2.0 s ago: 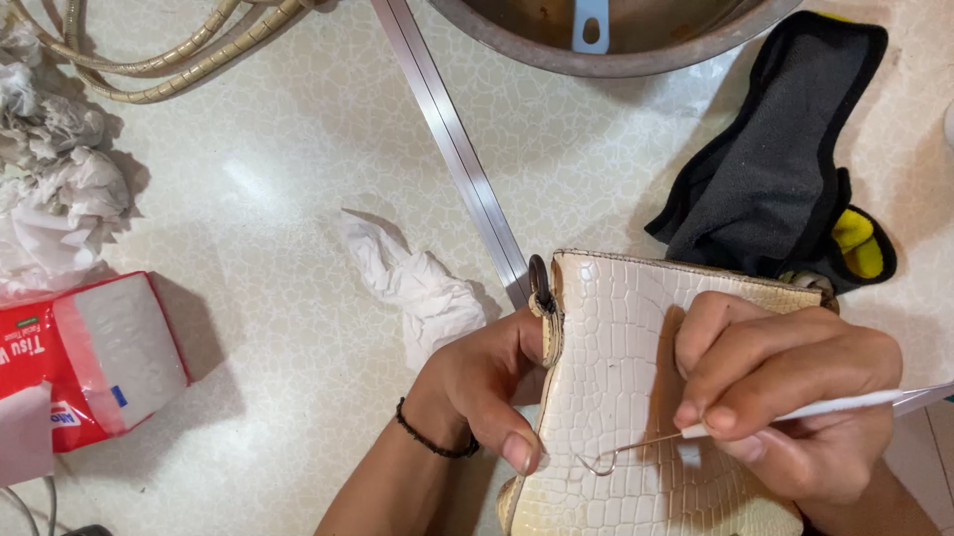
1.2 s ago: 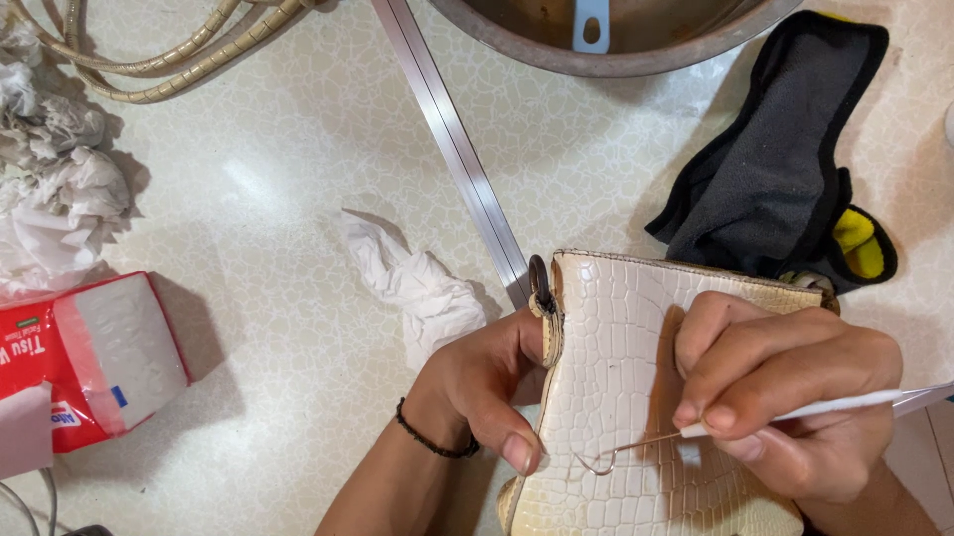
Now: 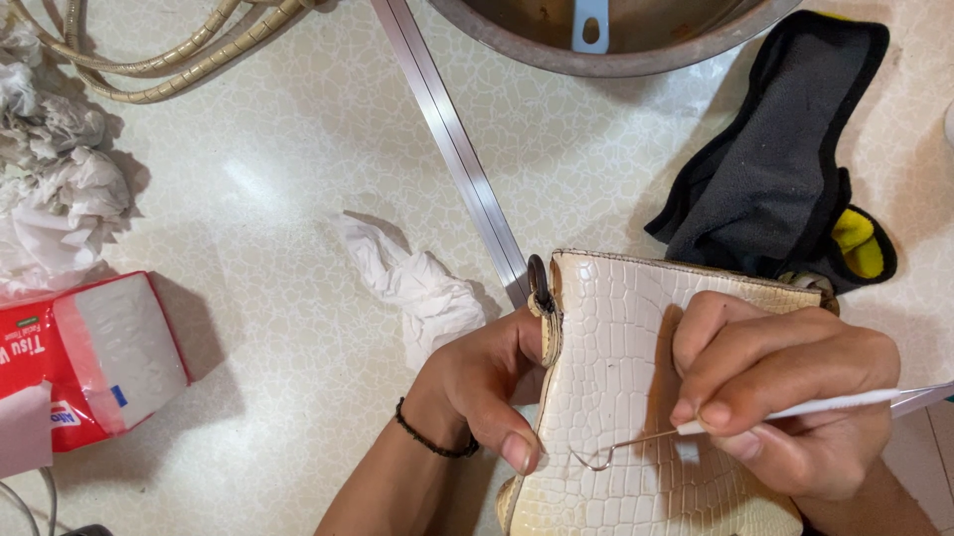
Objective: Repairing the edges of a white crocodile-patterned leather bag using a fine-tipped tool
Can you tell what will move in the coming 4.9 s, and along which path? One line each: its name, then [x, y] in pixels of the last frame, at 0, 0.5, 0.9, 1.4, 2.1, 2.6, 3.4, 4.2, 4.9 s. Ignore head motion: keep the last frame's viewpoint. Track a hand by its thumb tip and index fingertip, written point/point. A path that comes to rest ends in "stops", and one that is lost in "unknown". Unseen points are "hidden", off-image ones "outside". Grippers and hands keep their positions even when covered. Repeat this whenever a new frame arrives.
white-handled metal hook tool: [794, 409] [797, 402] [795, 403] [793, 402] [798, 442] [814, 440] [818, 432] [797, 450] [801, 450]
left hand: [525, 459]/[565, 430] [523, 460]/[565, 429] [520, 462]/[570, 428] [525, 459]/[564, 430] [522, 458]/[573, 427] [526, 456]/[588, 427] [524, 458]/[573, 428] [521, 453]/[565, 429] [520, 454]/[562, 428]
right hand: [717, 434]/[701, 431] [725, 430]/[710, 420] [724, 434]/[703, 417] [722, 435]/[703, 414] [681, 463]/[680, 430] [726, 456]/[691, 430] [711, 450]/[655, 421] [690, 470]/[639, 440] [681, 461]/[638, 436]

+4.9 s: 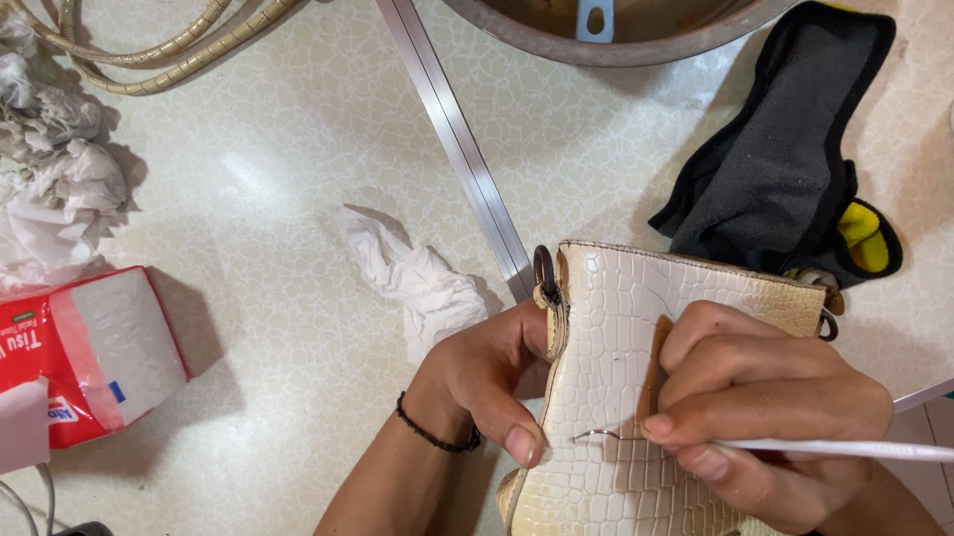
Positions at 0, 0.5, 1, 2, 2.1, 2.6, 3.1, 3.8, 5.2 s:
right hand: [689, 458]/[645, 433] [687, 464]/[646, 439] [694, 465]/[654, 443] [689, 469]/[652, 444] [690, 467]/[656, 447] [687, 468]/[650, 443] [693, 471]/[657, 448] [686, 464]/[648, 438] [689, 479]/[700, 469]

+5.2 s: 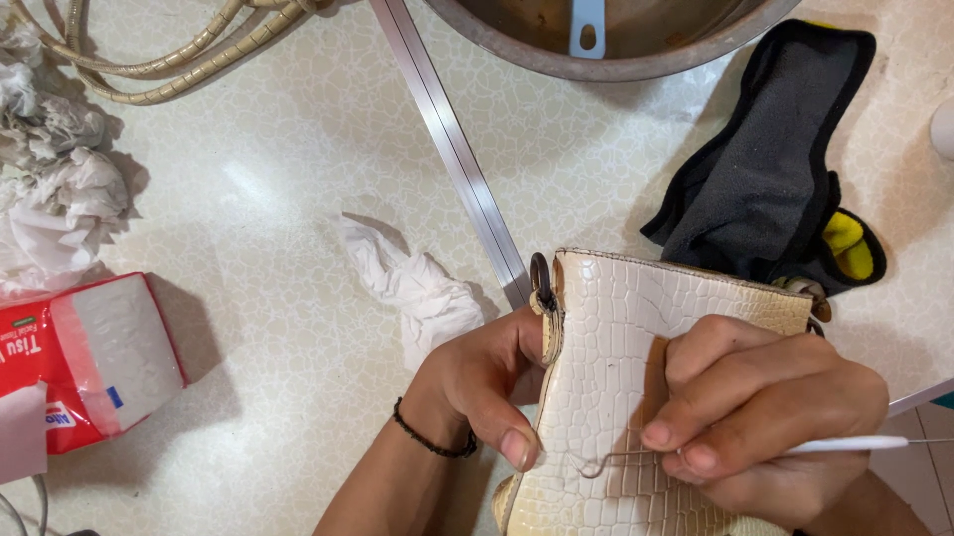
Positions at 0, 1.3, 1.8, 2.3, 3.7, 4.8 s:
white-handled metal hook tool: [805, 445] [803, 439] [801, 432] [796, 437] [795, 462] [796, 458]
right hand: [679, 480]/[690, 470] [685, 482]/[691, 465] [681, 462]/[687, 445] [703, 458]/[665, 425] [678, 475]/[653, 456] [676, 467]/[655, 448]

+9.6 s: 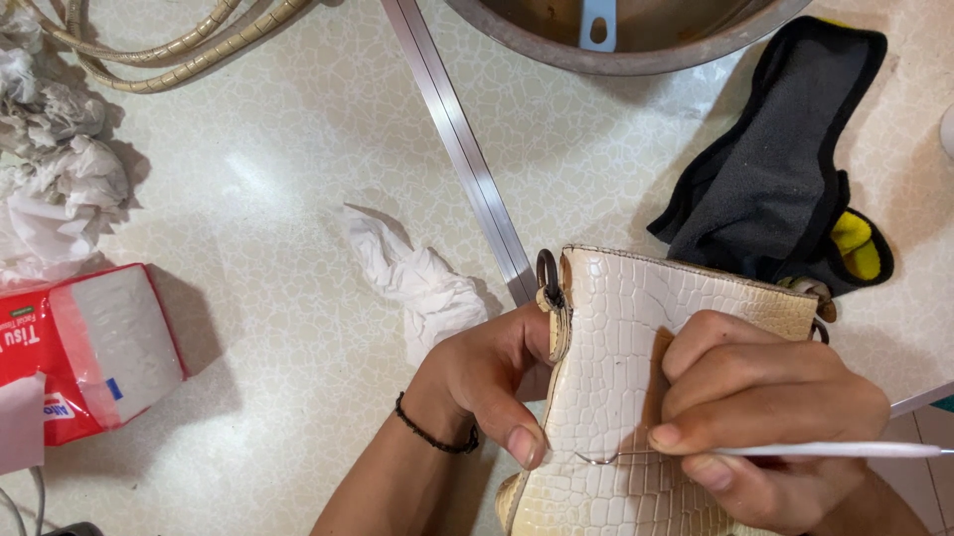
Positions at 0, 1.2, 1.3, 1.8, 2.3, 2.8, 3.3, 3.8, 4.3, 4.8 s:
white crocodile-patterned leather bag: [651, 400] [662, 400] [661, 400] [640, 416] [655, 400] [651, 406] stops
white-handled metal hook tool: [811, 448] [846, 413] [842, 395] [815, 410] [807, 363] [803, 367] stops
left hand: [529, 454]/[574, 430] [531, 454]/[574, 425] [527, 452]/[566, 427] [521, 444]/[550, 423] [528, 456]/[575, 435] [533, 461]/[591, 431] [532, 462]/[573, 436] stops
right hand: [697, 469]/[657, 440] [806, 442]/[731, 429] [772, 421]/[726, 415] [728, 435]/[669, 458] [708, 421]/[739, 413] [704, 431]/[718, 427] [709, 432]/[718, 431] [690, 422]/[713, 429] [700, 427]/[712, 428] [687, 420]/[717, 428]

